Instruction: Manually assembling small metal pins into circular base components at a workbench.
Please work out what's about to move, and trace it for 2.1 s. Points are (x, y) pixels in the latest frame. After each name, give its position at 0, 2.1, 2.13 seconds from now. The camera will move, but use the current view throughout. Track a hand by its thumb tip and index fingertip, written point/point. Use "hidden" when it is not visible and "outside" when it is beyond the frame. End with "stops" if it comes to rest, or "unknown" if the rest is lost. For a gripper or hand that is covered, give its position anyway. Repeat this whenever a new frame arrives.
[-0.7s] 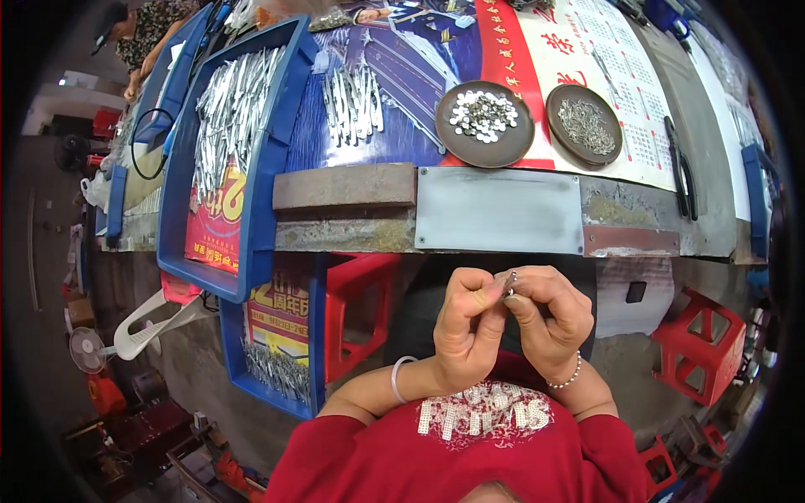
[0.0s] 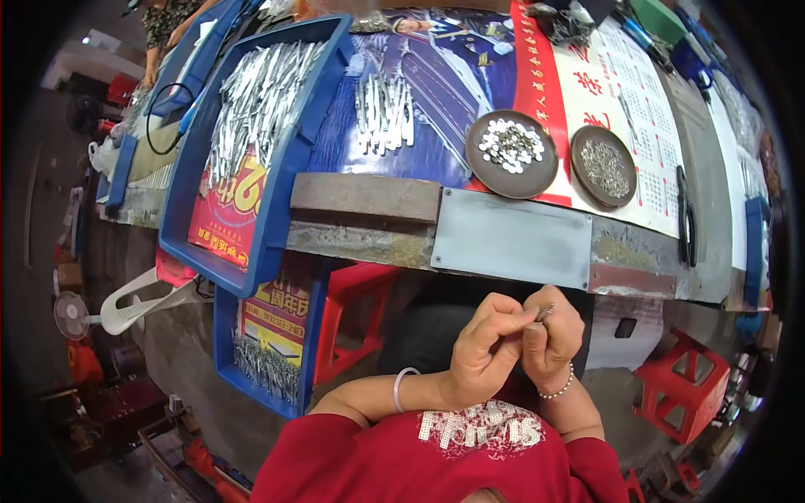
small metal pin and round base assembly: (543, 313) (526, 318) (523, 316)
left hand: (525, 334)/(535, 315) (502, 336)/(507, 316) (501, 335)/(506, 316)

